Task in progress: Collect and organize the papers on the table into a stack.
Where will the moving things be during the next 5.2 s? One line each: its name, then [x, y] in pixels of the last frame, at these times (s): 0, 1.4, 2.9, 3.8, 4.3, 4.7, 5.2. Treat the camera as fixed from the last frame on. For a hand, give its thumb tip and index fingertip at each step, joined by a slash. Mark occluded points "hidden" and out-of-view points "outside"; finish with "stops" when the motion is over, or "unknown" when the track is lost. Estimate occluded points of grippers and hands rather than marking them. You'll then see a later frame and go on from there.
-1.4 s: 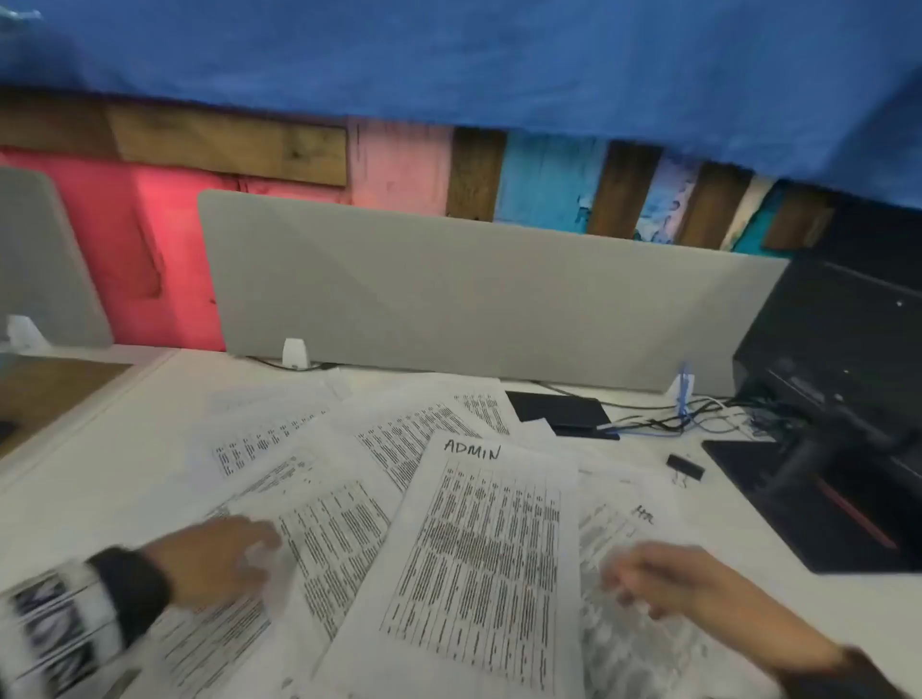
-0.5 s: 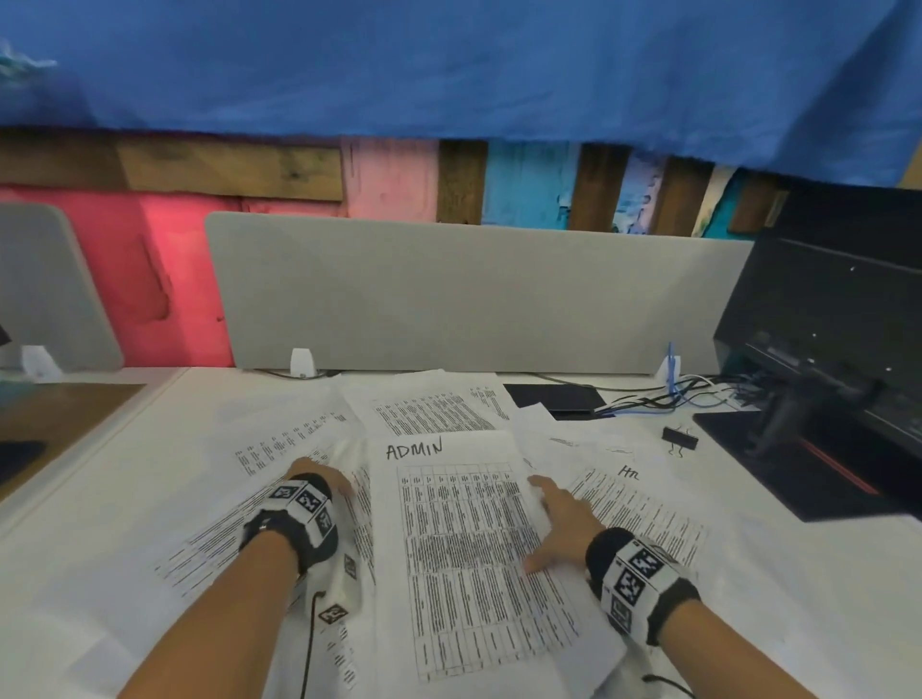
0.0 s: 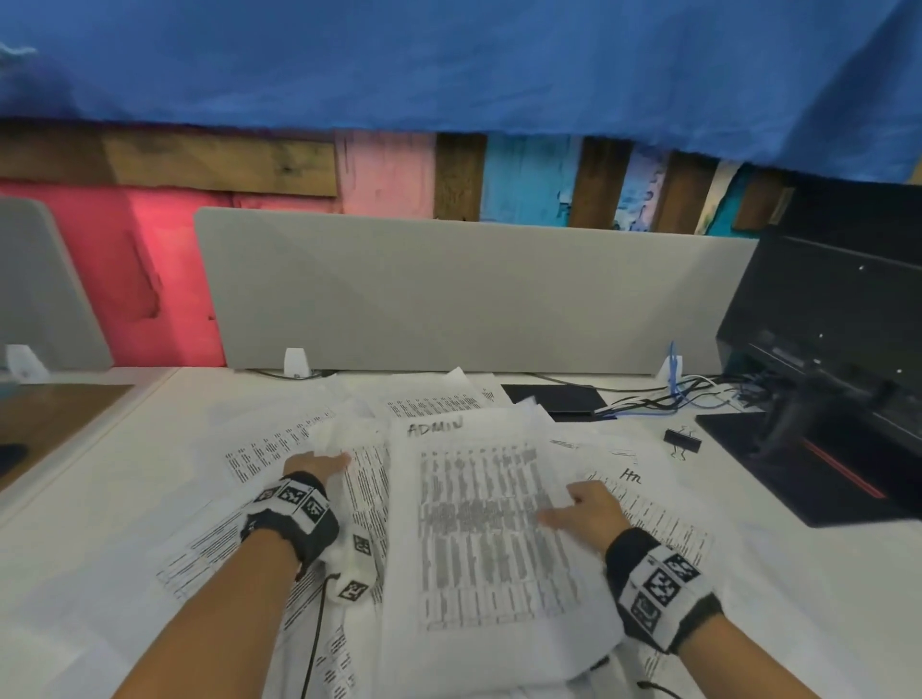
stack of printed papers with ADMIN sheet: [490, 533] [535, 517] [534, 506] [516, 514] [592, 465] [565, 492] [597, 481]
bunch of printed table sheets: hidden [252, 537] [350, 598] [335, 523] [326, 477] [371, 571] [302, 322]
left hand: [350, 461]/[312, 466] [470, 484]/[456, 479] [350, 537]/[344, 498] [270, 478]/[238, 456] [259, 440]/[278, 426] [337, 518]/[327, 466] [254, 342]/[223, 353]
right hand: [535, 512]/[547, 515] [592, 520]/[591, 509] [584, 507]/[583, 501] [574, 529]/[570, 512] [637, 509]/[639, 487] [611, 520]/[604, 502] [643, 508]/[642, 494]

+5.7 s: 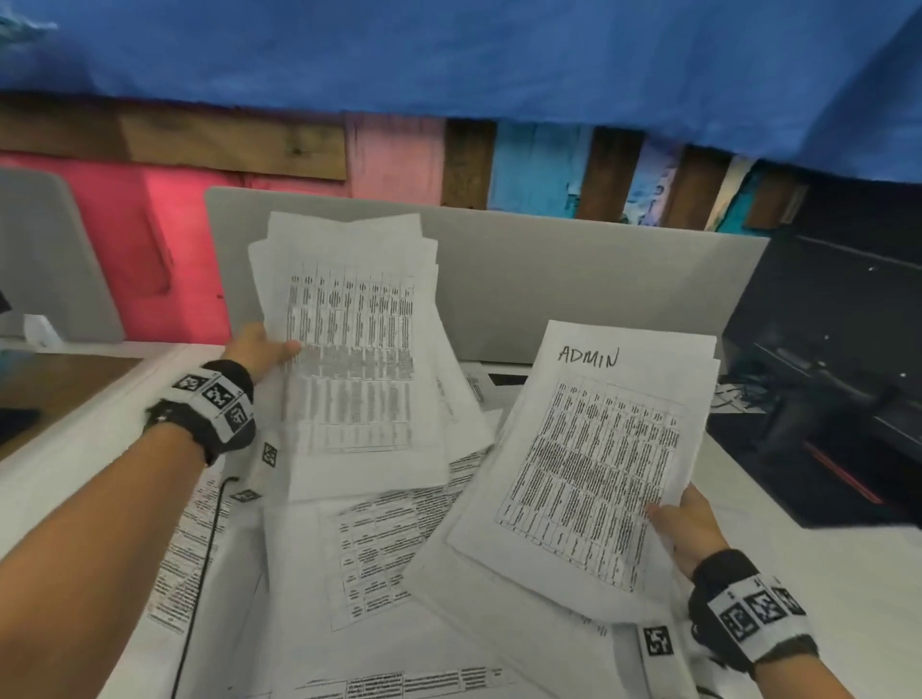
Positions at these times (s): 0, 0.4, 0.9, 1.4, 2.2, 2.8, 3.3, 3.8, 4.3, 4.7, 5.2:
stack of printed papers with ADMIN sheet: [588, 473] [548, 488] [573, 476] [589, 472] [573, 534] [579, 501] [585, 482] [629, 449] [532, 471] [523, 512] [589, 496]
bunch of printed table sheets: [353, 360] [349, 400] [402, 542] [402, 461] [463, 474] [435, 380] [389, 305] [491, 429] hidden hidden hidden
bunch of printed table sheets: hidden hidden hidden hidden hidden hidden hidden hidden hidden [372, 431] [401, 486]
left hand: [298, 341]/[277, 340] [300, 355]/[281, 351] [379, 507]/[356, 482] [360, 409]/[343, 362] [427, 432]/[410, 420] [376, 361]/[371, 353] [334, 326]/[321, 340] [425, 403]/[418, 396] [472, 447]/[471, 425] [470, 456]/[468, 473] [416, 537]/[398, 493]
right hand: [641, 508]/[638, 476] [604, 518]/[597, 488] [595, 519]/[589, 488] [619, 509]/[623, 481] [582, 513]/[565, 500] [624, 516]/[626, 498] [668, 513]/[665, 489] [613, 492]/[612, 465] [581, 500]/[563, 467] [567, 546]/[574, 512] [649, 520]/[661, 505]

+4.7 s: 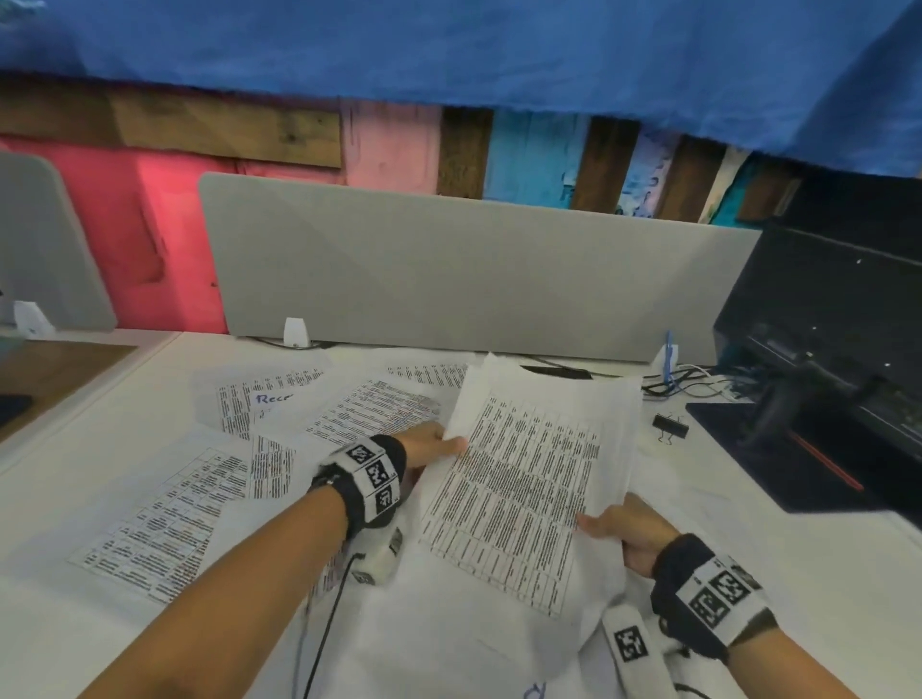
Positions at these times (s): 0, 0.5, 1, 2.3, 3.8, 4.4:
stack of printed papers with ADMIN sheet: [516, 497] [580, 482] [543, 500] [528, 487] [549, 523] [562, 506]
bunch of printed table sheets: [367, 418] [396, 472] [378, 491] [392, 407] [391, 489] [354, 423]
left hand: [464, 443]/[462, 460] [411, 521]/[393, 480] [380, 460]/[354, 419] [358, 391]/[356, 373] [339, 492]/[343, 460] [281, 413]/[274, 398]
right hand: [558, 530]/[565, 498] [638, 505]/[650, 491] [595, 518]/[621, 509] [581, 473]/[592, 467] [595, 513]/[608, 489] [623, 508]/[636, 486]

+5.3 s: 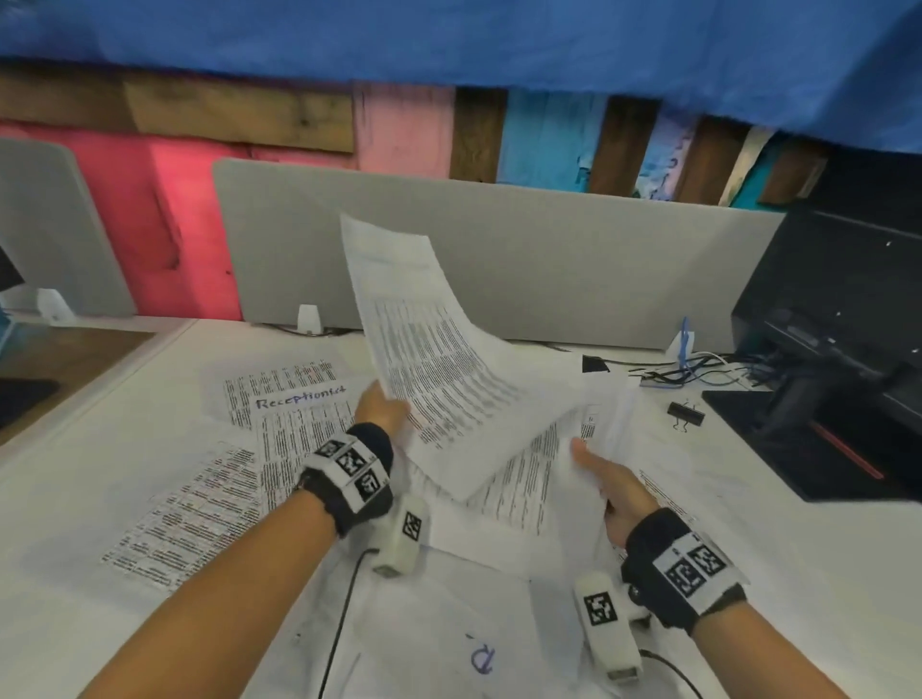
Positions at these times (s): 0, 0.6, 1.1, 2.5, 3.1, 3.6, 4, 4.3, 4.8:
stack of printed papers with ADMIN sheet: [536, 490] [503, 484] [565, 485] [525, 495] [505, 501] [503, 488] [477, 501] [526, 468] [472, 457]
bunch of papers with Receptionist sheet: [303, 447] [303, 447] [331, 475] [306, 457] [315, 439] [349, 414] [346, 324] [328, 325] [370, 280]
left hand: [403, 405]/[388, 390] [431, 481]/[430, 464] [325, 444]/[287, 424] [262, 454]/[245, 441] [309, 447]/[263, 440] [357, 425]/[310, 407] [330, 360]/[311, 352] [304, 343]/[285, 340] [355, 347]/[346, 333]
right hand: [558, 450]/[559, 459] [582, 443]/[600, 458] [636, 462]/[655, 455] [594, 474]/[609, 467] [578, 483]/[589, 478] [571, 471]/[577, 460] [535, 483]/[562, 476] [572, 421]/[585, 414] [543, 396]/[537, 388]

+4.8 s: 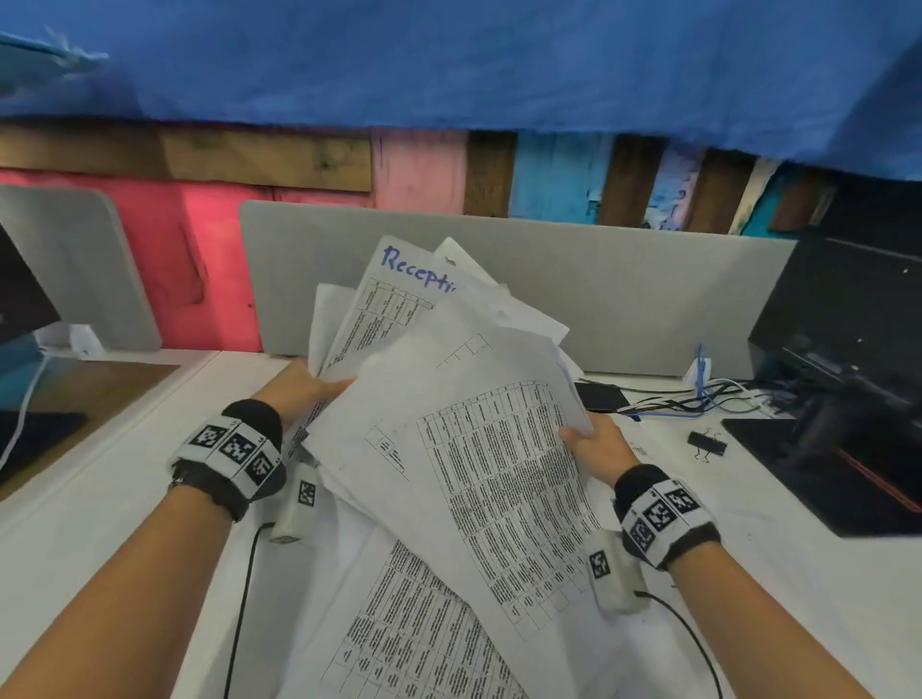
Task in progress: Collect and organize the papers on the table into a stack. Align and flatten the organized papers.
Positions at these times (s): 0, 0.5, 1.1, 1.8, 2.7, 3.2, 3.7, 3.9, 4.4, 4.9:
stack of printed papers with ADMIN sheet: [490, 490] [526, 456] [562, 455] [608, 495] [586, 297] [557, 358] [536, 372] [530, 384] [598, 490] [569, 560]
bunch of papers with Receptionist sheet: [396, 324] [379, 484] [375, 384] [506, 481] hidden hidden hidden hidden hidden hidden
thin bunch of printed sheets: hidden hidden hidden hidden hidden [377, 523] [377, 523] [377, 523] [377, 523] [408, 512]
left hand: [375, 381]/[366, 367] [379, 432]/[372, 432] [309, 380]/[291, 383] [457, 445]/[438, 429] [513, 283]/[493, 250] [494, 296]/[432, 235] [480, 256]/[455, 226] [482, 280]/[459, 250] [358, 422]/[332, 390] [369, 516]/[314, 480]
right hand: [560, 428]/[554, 419] [594, 421]/[601, 417] [628, 464]/[634, 454] [634, 438]/[586, 449] [644, 323]/[683, 290] [671, 318]/[684, 289] [601, 340]/[624, 315] [571, 374]/[600, 351] [670, 436]/[693, 422] [624, 506]/[641, 509]

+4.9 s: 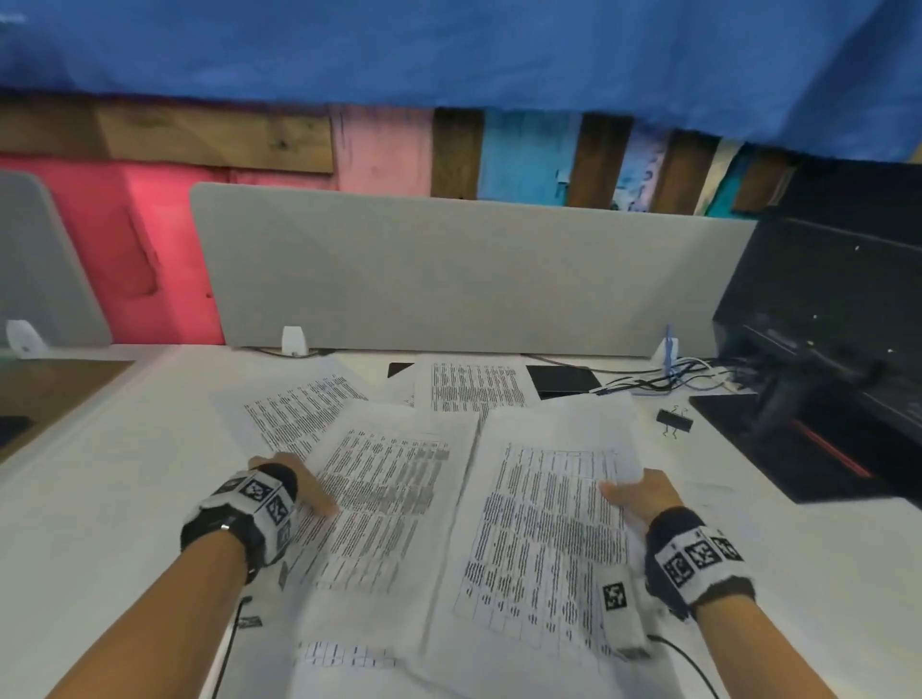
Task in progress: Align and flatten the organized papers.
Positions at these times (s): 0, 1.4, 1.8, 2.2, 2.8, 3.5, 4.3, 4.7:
stack of printed papers with ADMIN sheet: [545, 540] [628, 600] [620, 612] [631, 582] [559, 455] [511, 489] [542, 517] [555, 569]
thin bunch of printed sheets: [375, 504] [382, 481] [404, 484] [378, 474] [351, 495] [308, 476] [306, 465] [335, 493]
left hand: [342, 509]/[283, 475] [314, 472]/[278, 460] [320, 475]/[310, 466] [314, 472]/[264, 446] [299, 477]/[304, 457] [261, 491]/[227, 466] [262, 454]/[236, 446] [304, 464]/[273, 458]
right hand: [597, 486]/[613, 487] [669, 526]/[675, 519] [652, 528]/[662, 517] [687, 494]/[689, 483] [599, 390]/[613, 391] [534, 418]/[560, 413] [584, 440]/[590, 438] [585, 529]/[598, 505]

